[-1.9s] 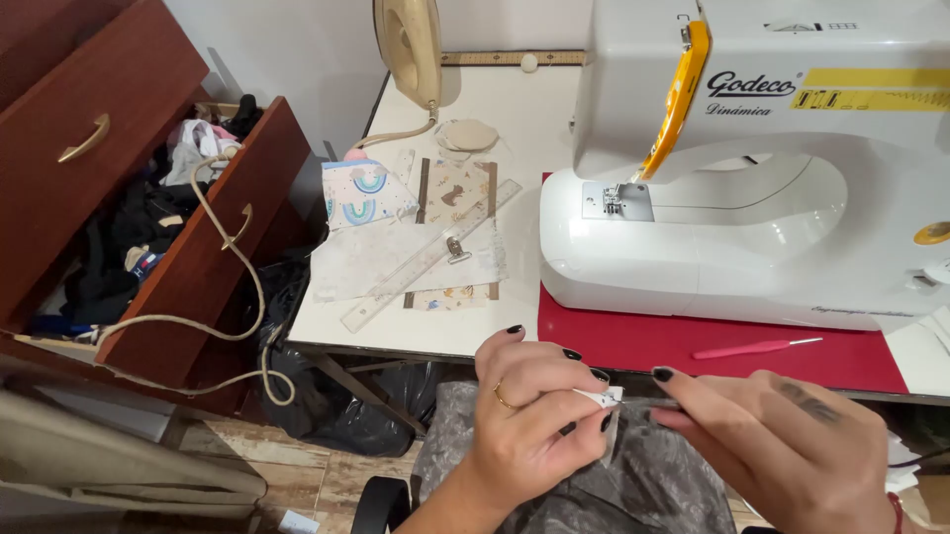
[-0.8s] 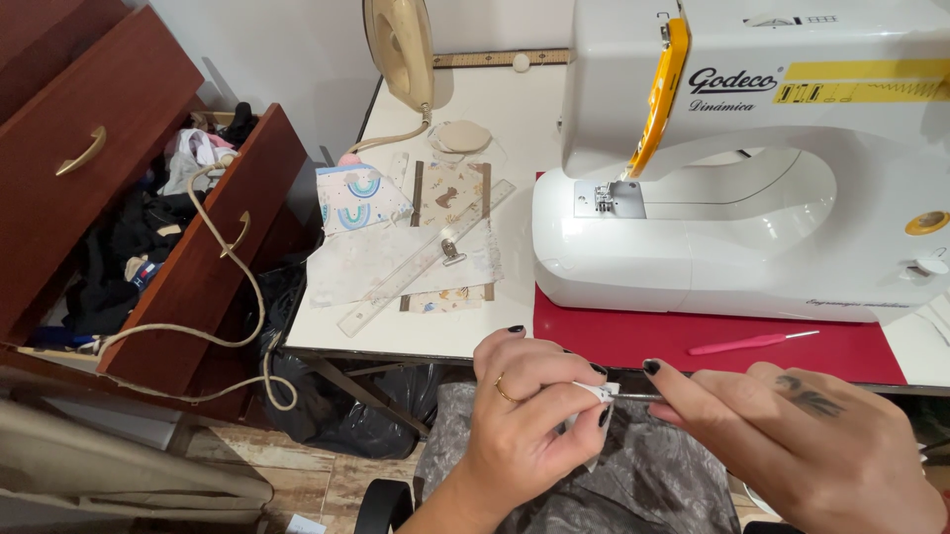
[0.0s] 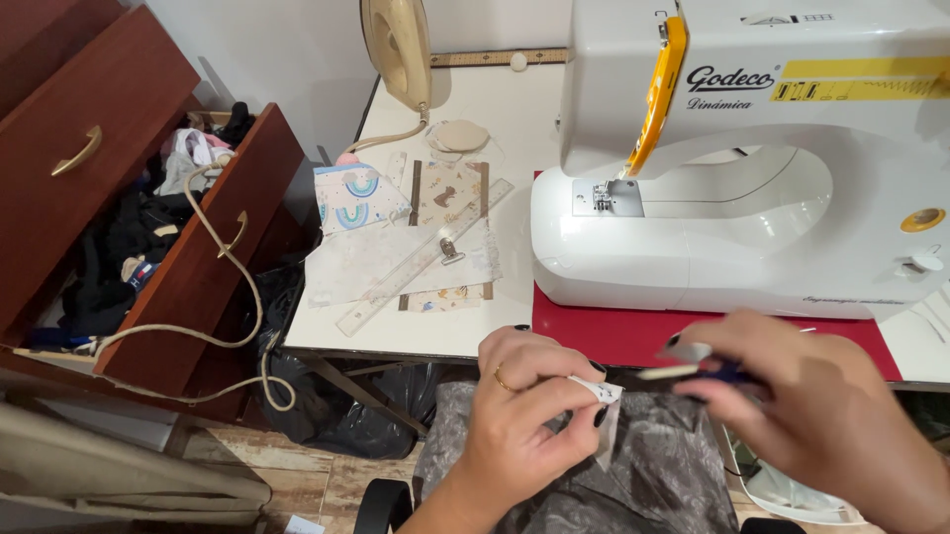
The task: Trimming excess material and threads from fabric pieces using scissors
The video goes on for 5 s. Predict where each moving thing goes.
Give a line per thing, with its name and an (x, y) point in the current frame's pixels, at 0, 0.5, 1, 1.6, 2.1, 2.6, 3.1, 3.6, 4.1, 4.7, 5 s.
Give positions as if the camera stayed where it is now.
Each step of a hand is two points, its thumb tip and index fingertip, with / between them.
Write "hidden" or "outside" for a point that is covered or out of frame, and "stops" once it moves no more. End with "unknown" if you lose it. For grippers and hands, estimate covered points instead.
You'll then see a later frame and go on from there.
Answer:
small white patterned fabric piece: (604, 396) (601, 386) (601, 388) (599, 409) (601, 410) (601, 408) (601, 405) (603, 408) (601, 395) (594, 427) (594, 430)
blue-handled thread snips: (707, 369) (669, 366) (656, 364) (677, 406) (664, 408) (656, 408) (673, 406) (699, 398) (670, 376) (673, 411) (664, 426)
left hand: (595, 389)/(596, 406) (596, 395)/(597, 406) (595, 403)/(597, 411) (596, 410)/(594, 423) (595, 412)/(590, 431) (595, 409)/(591, 426) (595, 407)/(595, 416) (607, 417)/(605, 421) (586, 411)/(587, 423) (593, 423)/(593, 436) (595, 432)/(594, 439)
right hand: (695, 398)/(692, 346) (625, 373)/(630, 389) (619, 371)/(627, 399) (661, 416)/(670, 377) (673, 409)/(678, 397) (677, 511)/(671, 408) (663, 414)/(673, 380) (664, 424)/(641, 369) (626, 385)/(628, 404) (660, 424)/(668, 382) (657, 430)/(677, 405)

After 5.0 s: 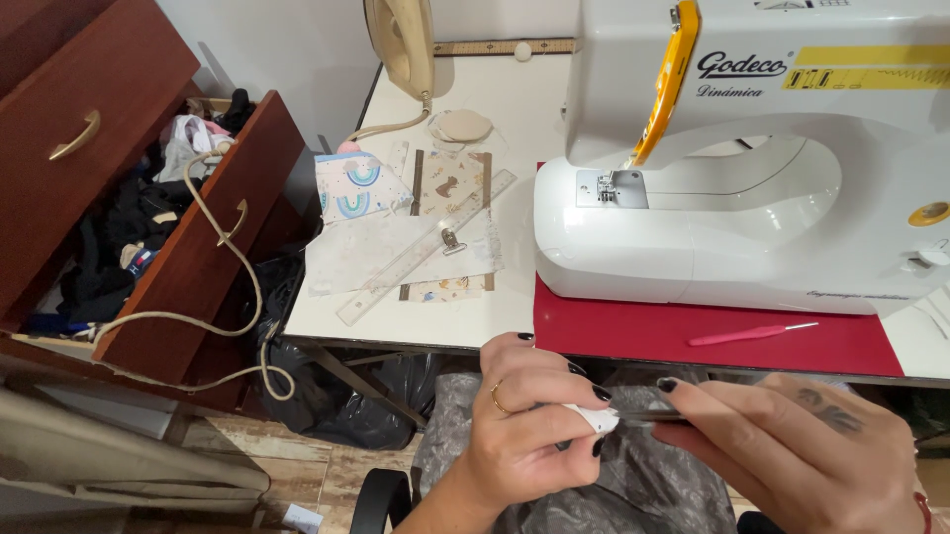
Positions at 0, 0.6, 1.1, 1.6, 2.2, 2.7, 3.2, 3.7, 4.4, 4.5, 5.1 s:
small white patterned fabric piece: (598, 420) (597, 417) (599, 417) (596, 419) (598, 421) (600, 422) (595, 393) (576, 380) (549, 437) (540, 435) (556, 421)
blue-handled thread snips: (668, 417) (660, 415) (669, 402) (661, 420) (663, 422) (656, 420) (658, 390) (633, 371) (581, 384) (615, 372) (614, 418)
left hand: (599, 422)/(598, 429) (598, 424)/(596, 426) (595, 414)/(599, 426) (598, 421)/(596, 429) (598, 425)/(598, 433) (597, 420)/(593, 437) (584, 411)/(585, 420) (569, 387)/(572, 393) (550, 437)/(555, 438) (544, 437)/(549, 439) (560, 424)/(548, 438)
right hand: (661, 421)/(682, 396) (652, 423)/(671, 401) (659, 412)/(684, 383) (650, 430)/(682, 404) (655, 429)/(681, 406) (656, 429)/(674, 409) (615, 410)/(613, 407) (596, 372)/(587, 396) (554, 402)/(565, 401) (603, 395)/(580, 352) (701, 396)/(629, 393)

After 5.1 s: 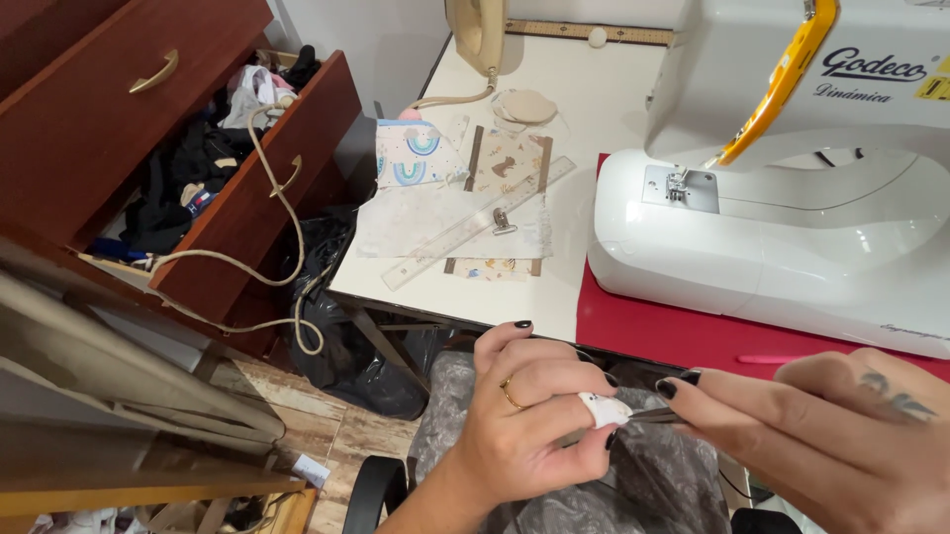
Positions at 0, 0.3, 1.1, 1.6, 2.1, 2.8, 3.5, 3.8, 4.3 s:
small white patterned fabric piece: (606, 411) (608, 409) (612, 405) (611, 406) (615, 412) (614, 416) (577, 426) (547, 386) (535, 352)
blue-handled thread snips: (671, 417) (665, 411) (661, 402) (669, 411) (673, 400) (669, 416) (746, 416) (605, 396) (590, 362)
left hand: (610, 414)/(593, 427) (609, 406)/(595, 427) (612, 400)/(609, 416) (608, 403)/(600, 417) (617, 410)/(601, 428) (614, 411)/(601, 431) (599, 451)/(576, 430) (568, 426)/(552, 426) (528, 380)/(521, 365)
right hand: (771, 409)/(691, 394) (744, 533)/(691, 394) (732, 526)/(683, 391) (755, 525)/(700, 396) outside/(707, 391) (744, 518)/(693, 399) (684, 453)/(692, 424) (555, 403)/(555, 389) (566, 353)/(559, 362)

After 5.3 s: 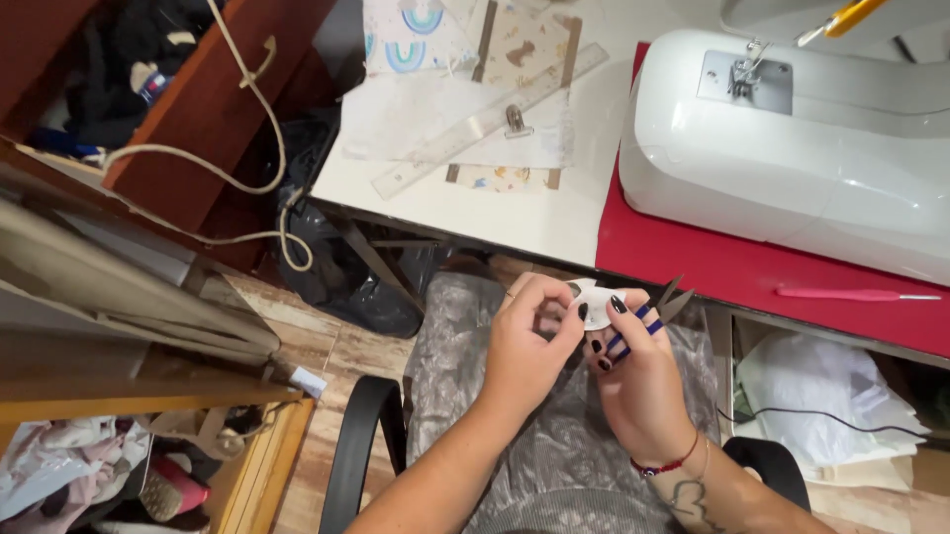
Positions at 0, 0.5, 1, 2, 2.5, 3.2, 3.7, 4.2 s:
small white patterned fabric piece: (594, 304) (586, 334) (583, 335) (594, 335) (597, 342) (591, 354) (590, 361) (588, 348)
blue-handled thread snips: (643, 322) (649, 347) (625, 426) (622, 419) (645, 416) (649, 368) (648, 360) (665, 469)
left hand: (573, 308)/(572, 312) (570, 344)/(571, 345) (577, 374)/(572, 381) (589, 399)/(579, 399) (587, 407)/(575, 414) (571, 363)/(571, 363) (583, 367)/(578, 381) (583, 371)/(581, 372)
right hand: (611, 304)/(624, 313) (608, 341)/(608, 348) (647, 402)/(608, 452) (628, 397)/(609, 458) (651, 397)/(631, 451) (608, 361)/(601, 363) (616, 356)/(610, 371) (687, 478)/(644, 483)

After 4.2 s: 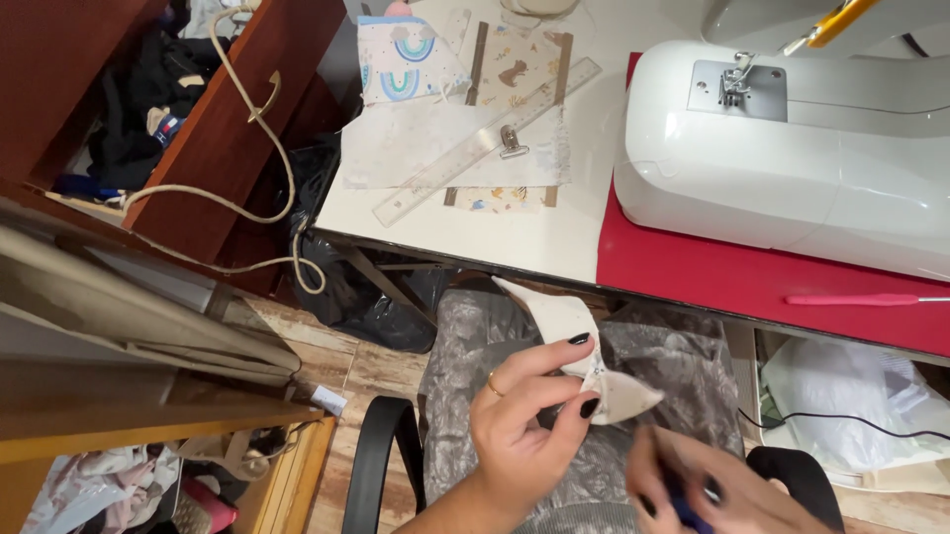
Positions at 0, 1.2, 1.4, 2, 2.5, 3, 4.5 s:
blue-handled thread snips: (675, 490) (638, 439) (635, 435) (633, 430) (695, 374) (653, 382) (644, 438)
left hand: (587, 392)/(585, 392) (586, 390)/(586, 397) (588, 391)/(587, 398) (596, 393)/(593, 392) (592, 392)/(588, 398) (595, 366)/(594, 364) (596, 396)/(594, 406)
right hand: (694, 501)/(657, 503) (645, 432)/(633, 479) (645, 427)/(627, 476) (640, 424)/(630, 466) (680, 414)/(640, 370) (622, 378)/(612, 368) (647, 425)/(639, 470)

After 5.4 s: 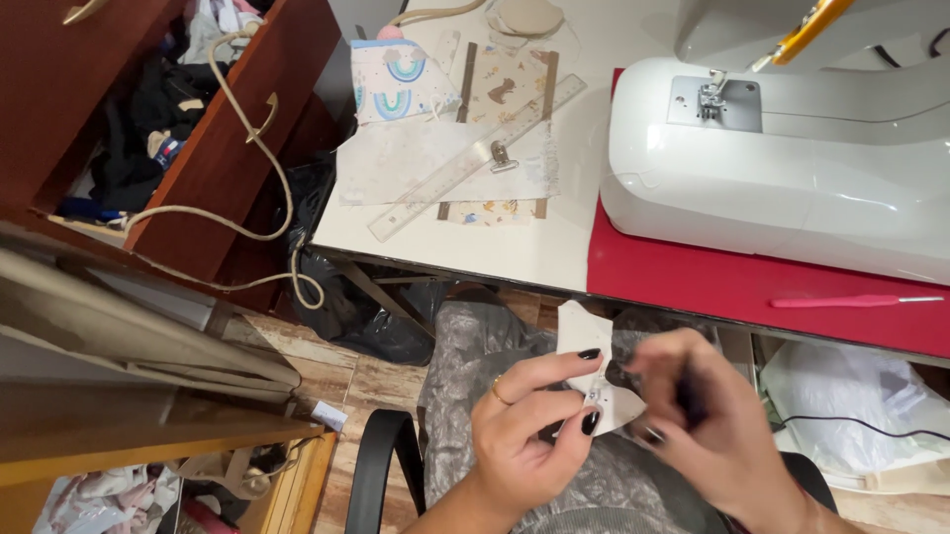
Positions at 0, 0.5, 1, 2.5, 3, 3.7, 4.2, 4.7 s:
small white patterned fabric piece: (597, 383) (601, 391) (600, 387) (597, 362) (592, 358) (590, 361) (581, 366) (582, 372)
blue-handled thread snips: (689, 393) (649, 383) (658, 380) (636, 430) (632, 432) (633, 434) (707, 434) (652, 343)
left hand: (588, 405)/(585, 406) (592, 387)/(588, 386) (568, 398)/(587, 364) (586, 390)/(584, 393) (580, 387)/(578, 393) (585, 391)/(586, 396) (573, 389)/(577, 395) (554, 354)/(557, 359)
right hand: (638, 411)/(634, 375) (612, 376)/(598, 380) (627, 376)/(619, 375) (643, 418)/(635, 468) (640, 416)/(635, 466) (638, 415)/(638, 464) (716, 417)/(692, 451) (606, 346)/(605, 351)

